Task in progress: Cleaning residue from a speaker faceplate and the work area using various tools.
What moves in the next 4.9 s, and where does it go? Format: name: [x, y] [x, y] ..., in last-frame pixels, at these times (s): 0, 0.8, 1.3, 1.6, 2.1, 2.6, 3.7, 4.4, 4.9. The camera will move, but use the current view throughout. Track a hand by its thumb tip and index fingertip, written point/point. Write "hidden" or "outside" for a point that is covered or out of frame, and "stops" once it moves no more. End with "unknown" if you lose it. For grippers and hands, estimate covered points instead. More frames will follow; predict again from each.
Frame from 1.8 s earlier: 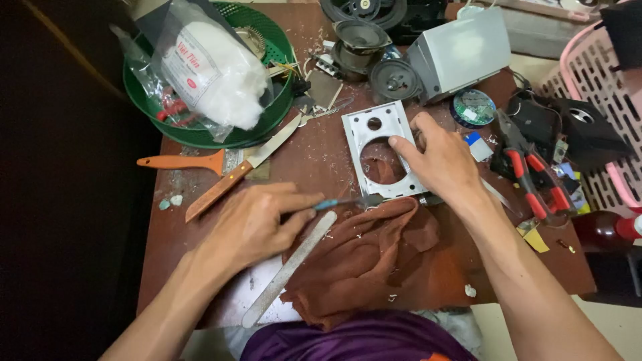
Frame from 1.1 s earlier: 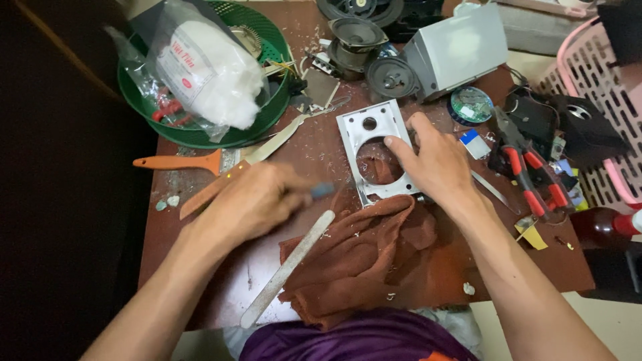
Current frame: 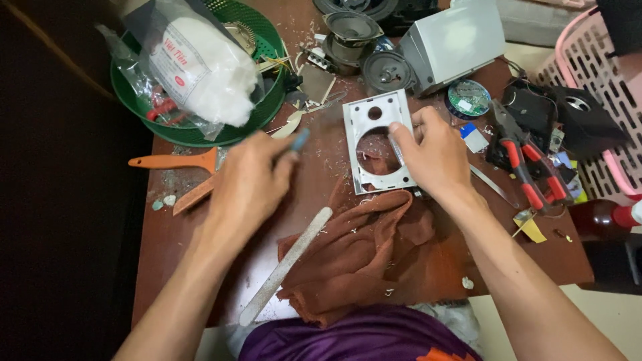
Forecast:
white speaker faceplate: [380, 142] [377, 125] [377, 126] [377, 126] [374, 128] stops
blue and black toothbrush: [300, 140] [280, 168] stops
wooden-handled knife: [238, 163] [241, 173] [246, 181] [251, 145] [256, 159] [258, 165] [261, 170] stops
left hand: [291, 158]/[293, 138] [276, 142]/[277, 132] [295, 150]/[295, 142] [331, 149]/[322, 155] [340, 160]/[327, 167] [341, 163]/[332, 171] [341, 165]/[333, 171] [342, 163]/[332, 169] [339, 157]/[330, 163]
right hand: [396, 127]/[411, 130] [391, 106]/[401, 109] [388, 109]/[402, 110] [385, 108]/[405, 112] [382, 109]/[399, 111] [381, 107]/[398, 110] [379, 112]/[400, 118] stops

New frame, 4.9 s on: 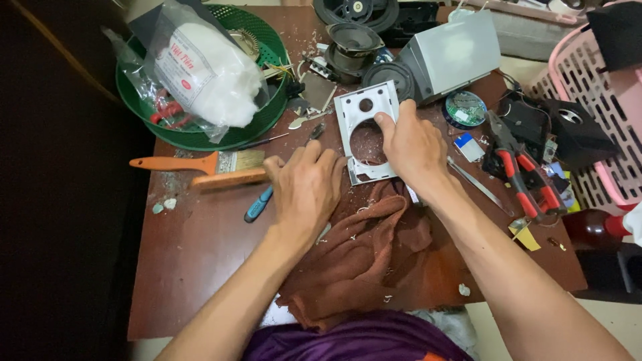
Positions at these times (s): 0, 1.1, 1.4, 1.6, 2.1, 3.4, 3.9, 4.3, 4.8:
wooden-handled knife: [266, 173] [265, 173] [267, 172] [270, 178] [270, 182] [270, 185] [270, 192] stops
left hand: [342, 160]/[333, 166] [339, 161]/[334, 163] [322, 161]/[329, 163] [328, 169]/[332, 171] [329, 172]/[333, 174] [329, 171]/[333, 173] [328, 179]/[335, 178] stops

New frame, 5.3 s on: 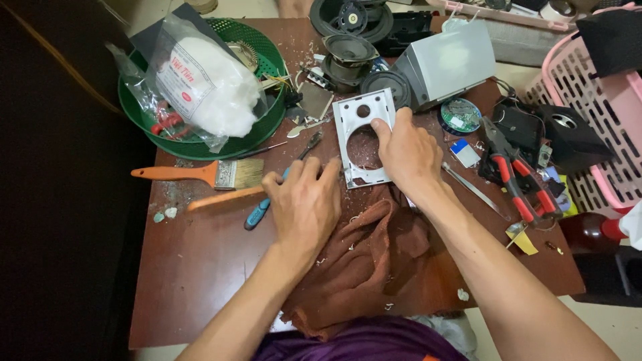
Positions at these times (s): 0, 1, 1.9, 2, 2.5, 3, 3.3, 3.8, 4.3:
wooden-handled knife: [264, 189] [258, 174] stops
left hand: [331, 179]/[335, 167] [330, 178]/[333, 180] [337, 182]/[335, 185] [331, 177]/[333, 177] [331, 178]/[334, 178] [337, 175]/[336, 180] stops

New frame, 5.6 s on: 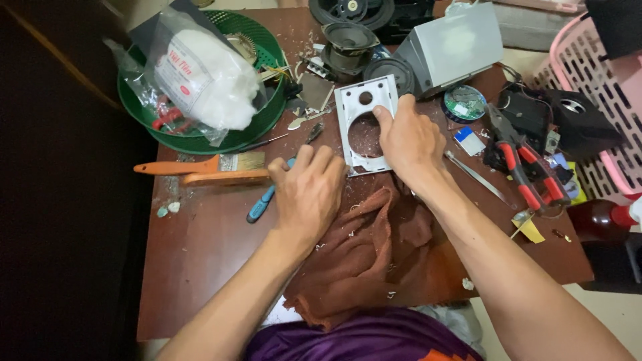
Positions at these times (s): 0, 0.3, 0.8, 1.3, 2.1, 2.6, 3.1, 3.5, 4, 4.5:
white speaker faceplate: [370, 125] [369, 126] [368, 128] [369, 127] [368, 129] [370, 126] [370, 125] [369, 127] [370, 125] [399, 118]
left hand: [339, 169]/[336, 172] [344, 164]/[337, 168] [339, 161]/[331, 164] [336, 158]/[332, 159] [336, 165]/[333, 166] [338, 170]/[334, 169] [340, 168]/[338, 166] [340, 164]/[333, 166] [338, 161]/[335, 161] [330, 164]/[329, 156]
right hand: [378, 108]/[402, 114] [377, 108]/[399, 115] [377, 110]/[401, 115] [377, 109]/[401, 115] [377, 111]/[399, 117] [379, 109]/[399, 117] [380, 108]/[399, 116] [377, 110]/[399, 116] [378, 108]/[401, 112] [420, 104]/[414, 121]

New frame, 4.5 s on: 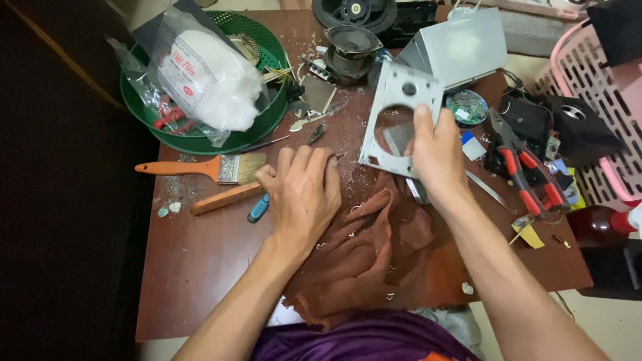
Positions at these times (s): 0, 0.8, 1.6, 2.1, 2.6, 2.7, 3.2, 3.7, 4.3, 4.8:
white speaker faceplate: [401, 120] [383, 146] [378, 152] [374, 157] [370, 155] [370, 152] [369, 154] [370, 152] [370, 155] [374, 155]
wooden-handled knife: [265, 185] [268, 187] [269, 183] [265, 156] [261, 161] [261, 187] [260, 189] [262, 195] [264, 195] [268, 200]
left hand: [332, 165]/[331, 157] [331, 170]/[330, 161] [329, 168]/[338, 155] [330, 149]/[340, 144] [331, 164]/[341, 161] [328, 186]/[341, 185] [331, 184]/[339, 179] [332, 198]/[344, 193] [334, 193]/[343, 189] [337, 198]/[344, 195]
right hand: [422, 107]/[416, 124] [371, 144]/[398, 108] [364, 126]/[363, 109] [356, 132]/[353, 112] [352, 126]/[356, 108] [352, 124]/[357, 105] [347, 128]/[353, 109] [347, 126]/[355, 109] [347, 130]/[353, 112] [352, 128]/[359, 110]

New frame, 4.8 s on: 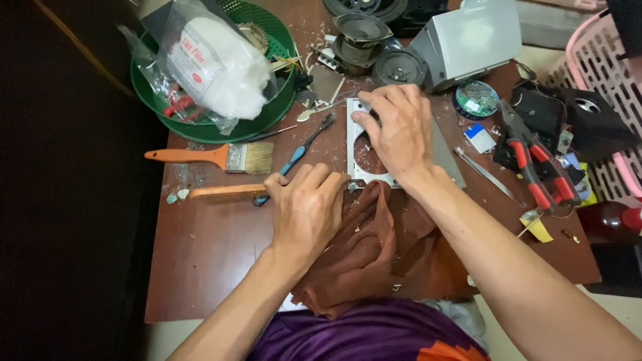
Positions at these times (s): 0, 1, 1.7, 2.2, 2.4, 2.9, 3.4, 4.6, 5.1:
white speaker faceplate: [376, 143] [386, 133] [378, 131] [387, 133] [389, 131] [380, 131] stops
wooden-handled knife: [269, 188] [261, 212] [279, 172] [270, 236] [233, 216] [261, 188] [269, 166] [266, 159] [268, 160]
brown cloth: [365, 246] [357, 244] [344, 216] [359, 251] [337, 239] stops
left hand: [339, 186]/[345, 183] [330, 193]/[319, 187] [339, 136]/[325, 130] [353, 232]/[340, 222] [355, 185]/[297, 172] [340, 140]/[321, 150] [331, 169]/[348, 155] [338, 177]/[343, 173] [339, 174]/[344, 172]
right hand: [354, 116]/[362, 97] [360, 178]/[370, 147] [381, 179]/[371, 170] [368, 170]/[367, 154] [372, 163]/[371, 152] [352, 186]/[364, 149] [354, 181]/[365, 152] [357, 180]/[363, 154] [360, 180]/[366, 155]

